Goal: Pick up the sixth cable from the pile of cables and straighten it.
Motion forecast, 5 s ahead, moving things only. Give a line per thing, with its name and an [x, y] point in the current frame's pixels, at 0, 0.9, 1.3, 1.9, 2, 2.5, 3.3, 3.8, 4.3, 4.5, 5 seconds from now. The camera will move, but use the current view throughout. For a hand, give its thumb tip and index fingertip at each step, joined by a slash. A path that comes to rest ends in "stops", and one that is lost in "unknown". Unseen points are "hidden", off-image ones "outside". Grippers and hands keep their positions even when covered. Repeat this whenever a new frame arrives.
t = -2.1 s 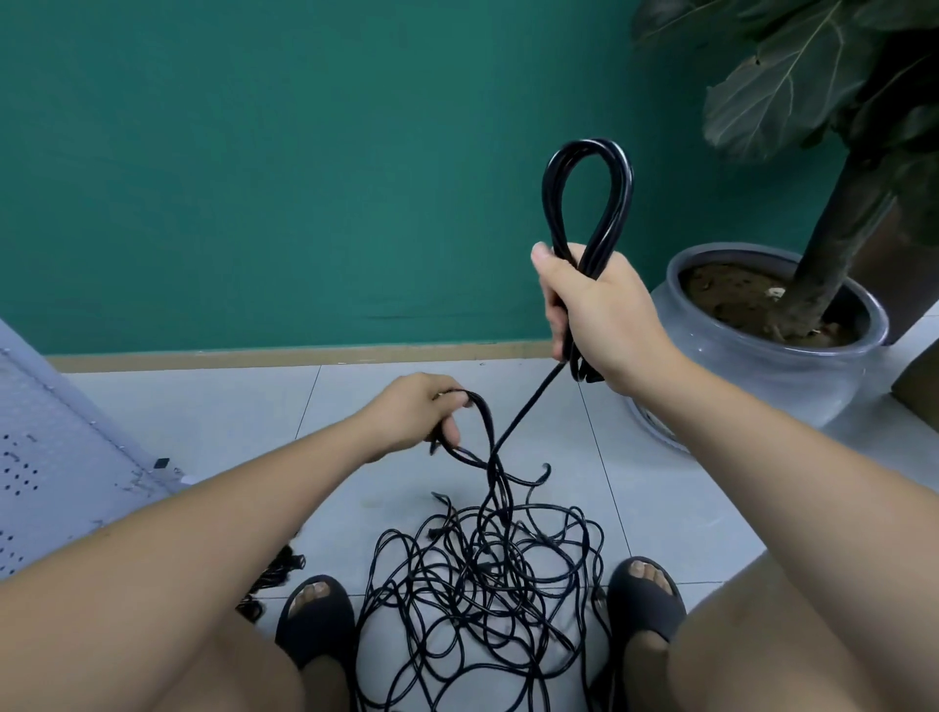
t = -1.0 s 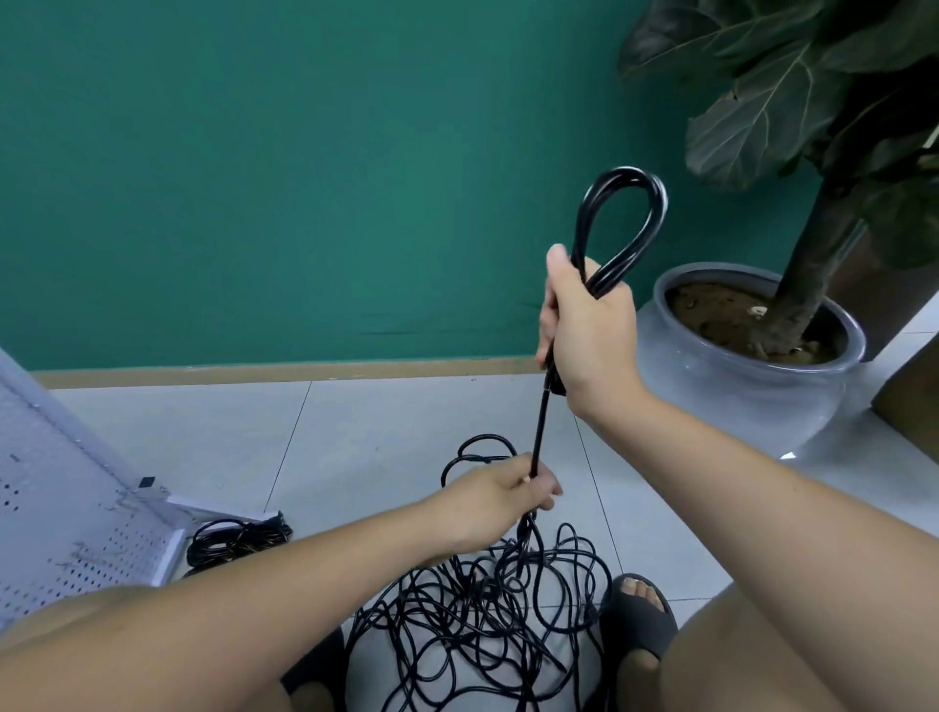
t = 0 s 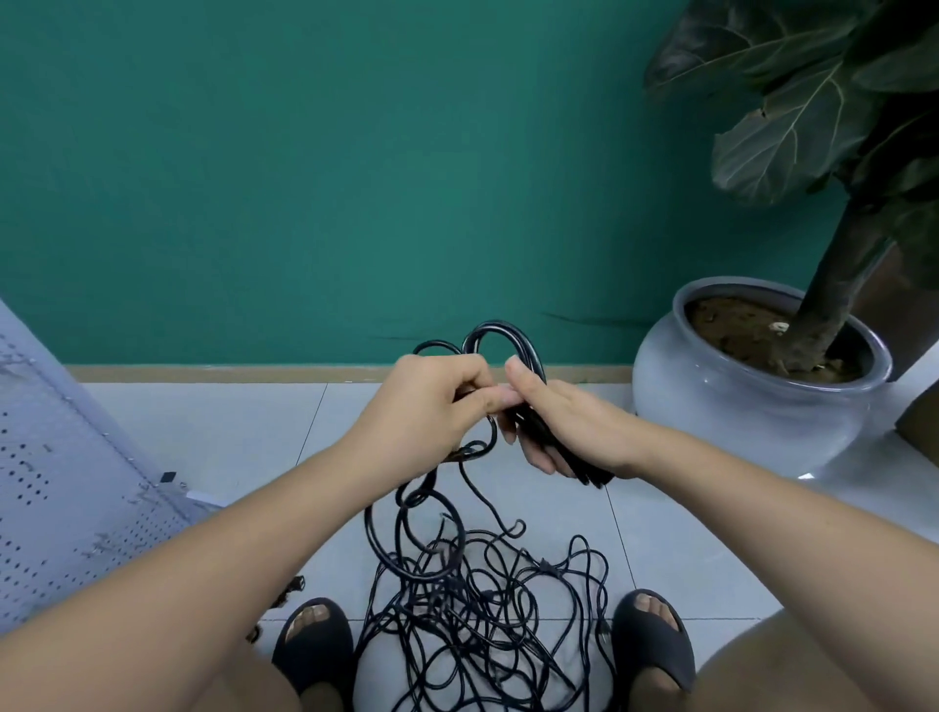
long black cable: [528, 404] [553, 465] [549, 457] [526, 404] [540, 391] [580, 353] [584, 360] [584, 373] [608, 347] [608, 349] [581, 355]
left hand: [517, 392]/[490, 414] [521, 417]/[491, 426] [536, 402]/[496, 421] [478, 317]/[475, 365] [479, 336]/[478, 352] [474, 385]/[475, 367] [487, 406]/[439, 419] [447, 374]/[460, 373] [437, 343]/[442, 371] [401, 372]/[380, 354] [507, 367]/[509, 343]
right hand: [507, 359]/[516, 438] [531, 490]/[567, 516] [513, 502]/[505, 489] [486, 417]/[497, 437] [492, 399]/[511, 420] [531, 360]/[539, 375] [528, 384]/[539, 402] [528, 402]/[547, 424] [554, 357]/[571, 373] [553, 354]/[570, 368] [527, 360]/[538, 373]

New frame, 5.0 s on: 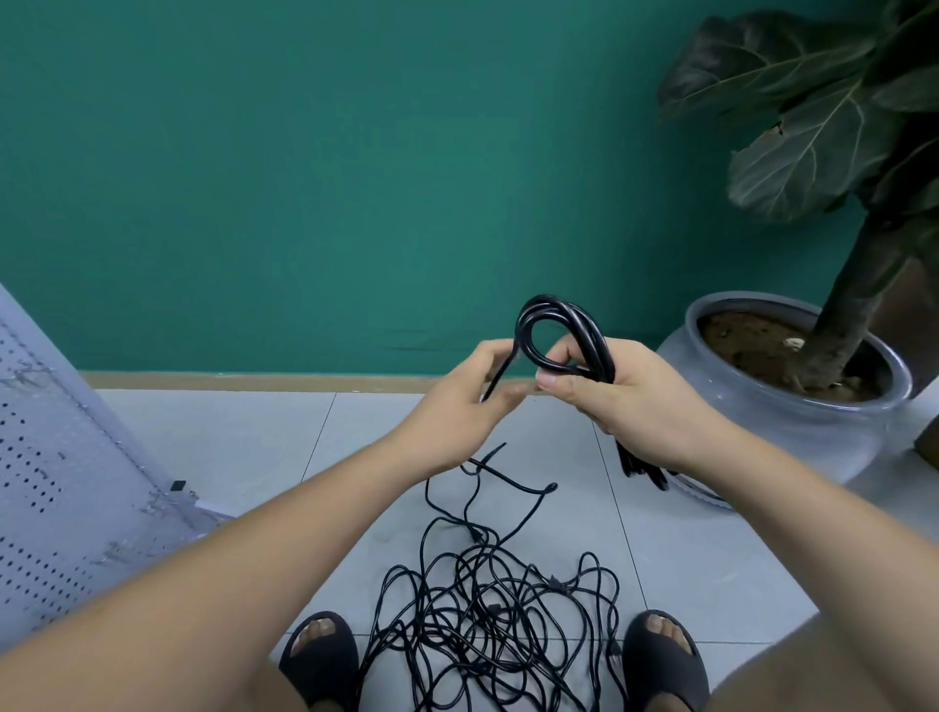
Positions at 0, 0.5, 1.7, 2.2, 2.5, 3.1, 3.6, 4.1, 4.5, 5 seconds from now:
long black cable: [599, 373] [589, 369] [536, 360] [635, 289] [686, 272] [565, 382] [533, 400] [527, 402] [508, 407] [570, 343]
left hand: [523, 383]/[524, 359] [538, 289]/[533, 334] [523, 241]/[498, 292] [570, 469]/[583, 473] [589, 471]/[584, 514] [559, 411]/[552, 421] [506, 328]/[496, 329] [503, 315]/[481, 309] [499, 293]/[486, 307] [508, 401]/[530, 403]
right hand: [544, 377]/[556, 391] [536, 368]/[553, 384] [504, 379]/[520, 404] [590, 303]/[606, 330] [655, 249]/[649, 298] [528, 364]/[550, 424] [525, 352]/[538, 429] [494, 418]/[526, 436] [461, 434]/[484, 446] [515, 357]/[546, 396]

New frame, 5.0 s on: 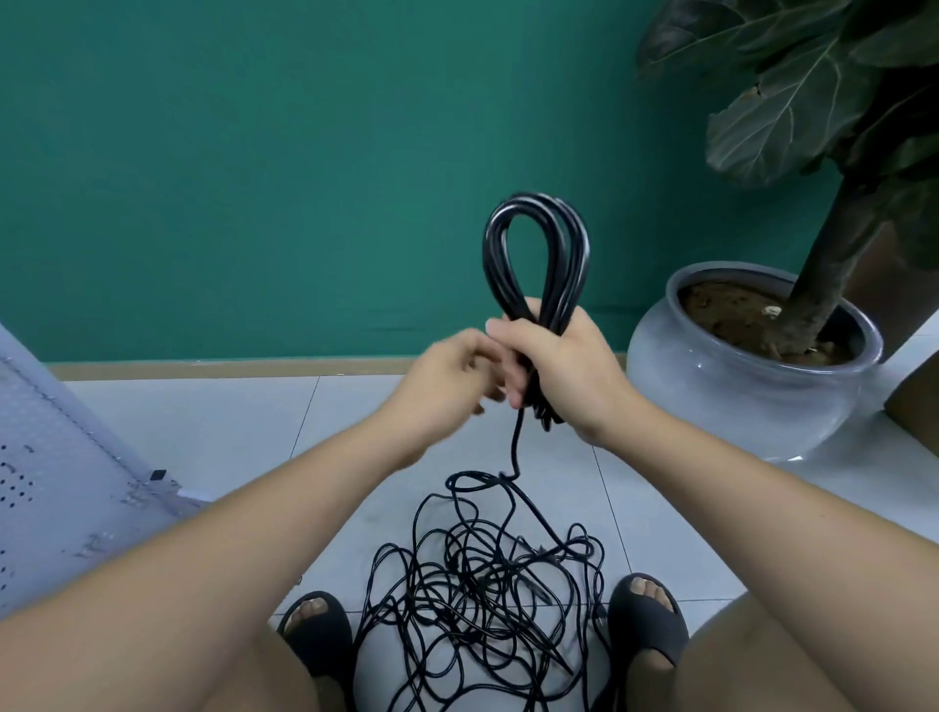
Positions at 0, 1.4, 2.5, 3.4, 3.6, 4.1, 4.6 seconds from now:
long black cable: [546, 311] [525, 385] [510, 391] [496, 390] [537, 358] [626, 279] [646, 265]
left hand: [486, 374]/[508, 375] [501, 355]/[456, 352] [486, 295]/[473, 304] [475, 238]/[474, 288] [469, 285]/[494, 323] [541, 440]/[550, 468] [584, 497]/[584, 525]
right hand: [491, 328]/[523, 366] [481, 394]/[515, 414] [513, 322]/[453, 386] [456, 417]/[471, 437] [494, 378]/[512, 398] [569, 272]/[582, 303] [601, 254]/[608, 275]

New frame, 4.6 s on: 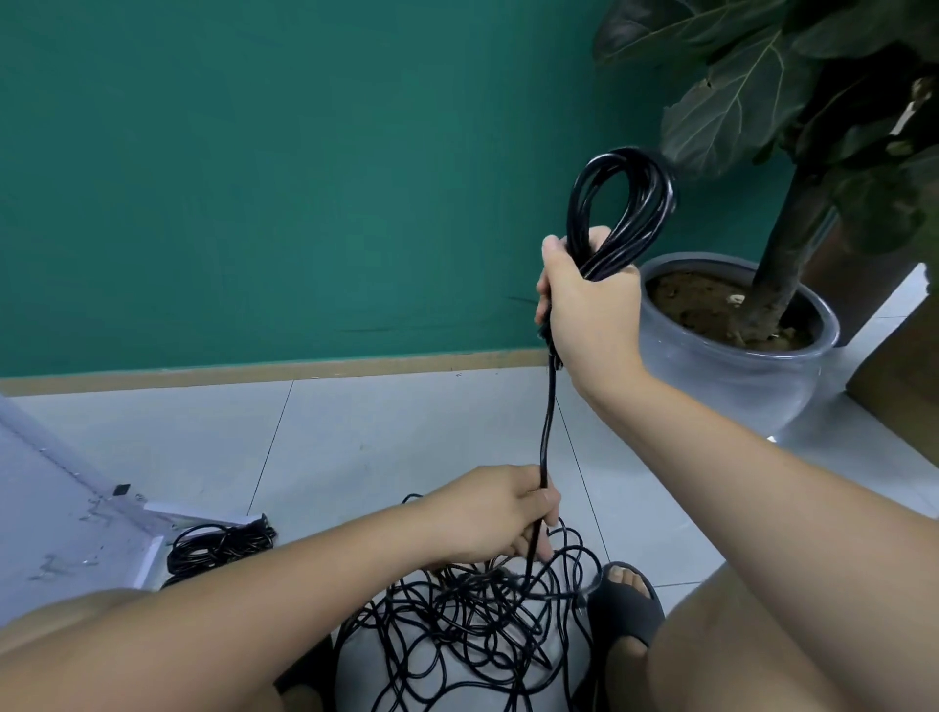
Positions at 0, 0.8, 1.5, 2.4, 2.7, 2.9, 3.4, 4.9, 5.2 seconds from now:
long black cable: [599, 257] [486, 382] [478, 423] [492, 397] [494, 403] [499, 393] [451, 392] [591, 243] [512, 310]
left hand: [549, 491]/[549, 518] [471, 360]/[421, 369] [475, 386]/[452, 373] [450, 338]/[459, 333] [469, 334]/[470, 336] [461, 393]/[472, 329] [439, 313]/[441, 290] [535, 493]/[531, 528] [519, 430]/[503, 463]
right hand: [555, 247]/[562, 268] [460, 320]/[457, 398] [479, 456]/[492, 450] [486, 426]/[481, 421] [482, 437]/[486, 425] [481, 432]/[501, 430] [424, 446]/[423, 432] [545, 235]/[546, 283] [470, 317]/[510, 342]

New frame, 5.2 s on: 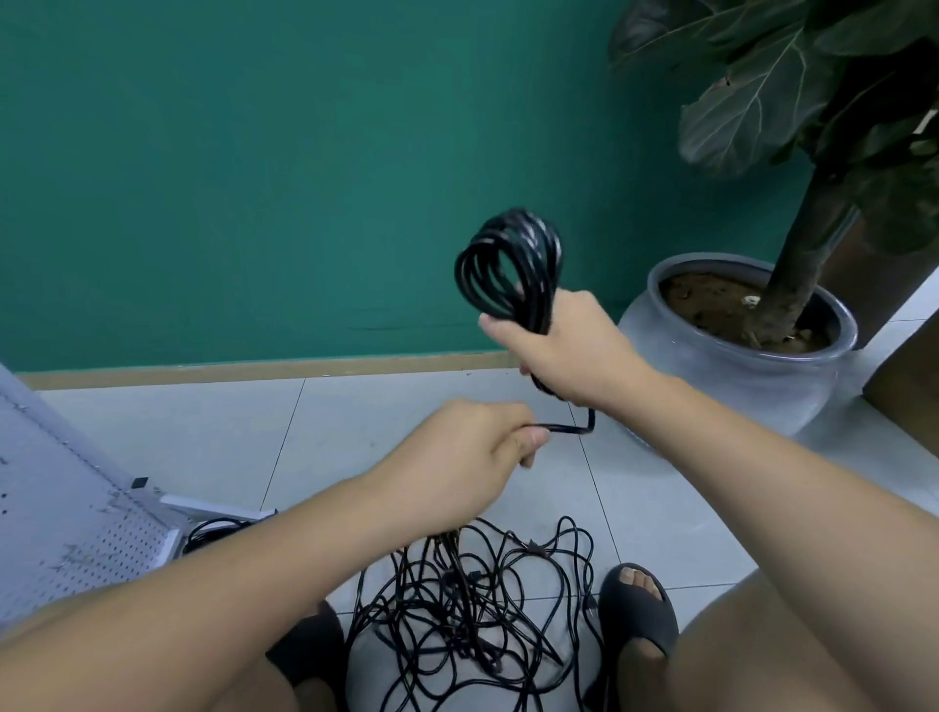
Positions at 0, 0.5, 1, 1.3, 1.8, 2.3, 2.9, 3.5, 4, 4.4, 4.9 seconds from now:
long black cable: [531, 308] [496, 377] [480, 402] [483, 389] [477, 388] [460, 383] [582, 267] [632, 259] [591, 285] [564, 294] [594, 272]
left hand: [537, 427]/[521, 460] [465, 338]/[417, 347] [463, 344]/[419, 339] [463, 301]/[422, 309] [457, 277]/[442, 302] [408, 231]/[425, 283] [514, 444]/[526, 420] [396, 339]/[403, 358] [388, 400]/[390, 390] [517, 421]/[541, 396] [567, 433]/[565, 443]
right hand: [489, 315]/[528, 340] [476, 315]/[484, 400] [461, 436]/[494, 439] [461, 418]/[500, 418] [441, 435]/[446, 405] [438, 432]/[448, 430] [535, 305]/[543, 313] [595, 295]/[606, 298] [558, 322]/[578, 323] [530, 328]/[547, 330] [561, 285]/[596, 292]

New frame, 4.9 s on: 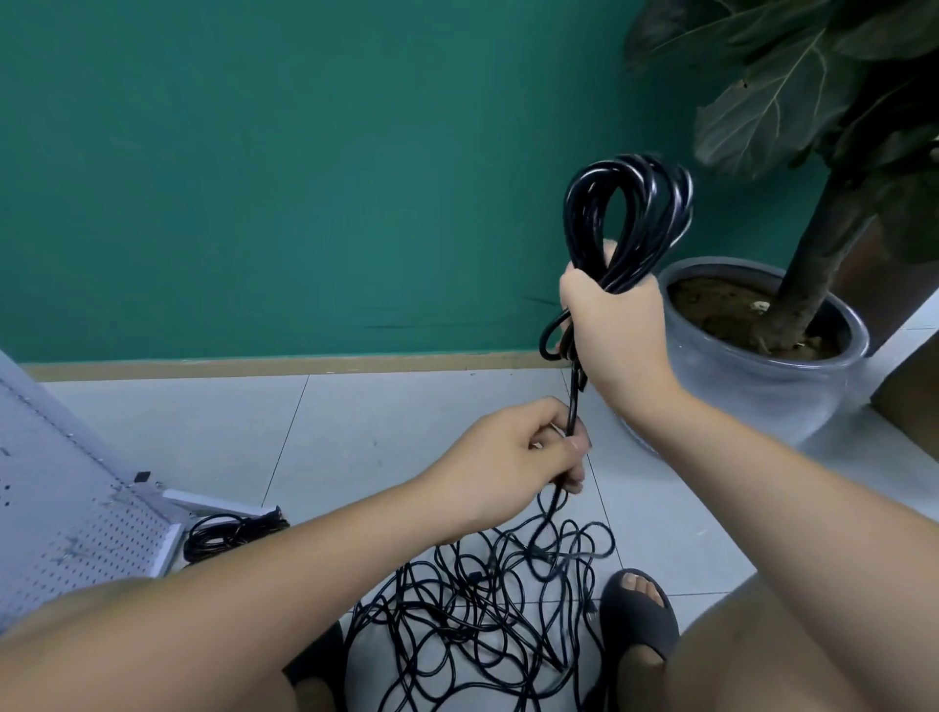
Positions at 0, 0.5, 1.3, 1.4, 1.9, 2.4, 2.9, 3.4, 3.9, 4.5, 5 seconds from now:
long black cable: [607, 276] [529, 348] [499, 383] [499, 378] [501, 391] [488, 390] [533, 340] [627, 262] [546, 357] [509, 390] [505, 376]
left hand: [576, 439]/[574, 449] [521, 383]/[493, 385] [465, 312]/[468, 303] [464, 302]/[467, 297] [484, 297]/[485, 303] [489, 282]/[469, 284] [448, 277]/[504, 330] [567, 487]/[567, 498] [519, 376]/[496, 381] [491, 323]/[424, 331] [507, 305]/[462, 302]
right hand: [573, 288]/[609, 297] [491, 362]/[524, 374] [445, 406]/[463, 419] [451, 375]/[489, 414] [473, 435]/[471, 413] [443, 436]/[475, 425] [489, 368]/[498, 384] [582, 261]/[587, 287] [499, 368]/[526, 400] [464, 429]/[472, 420] [488, 410]/[512, 407]

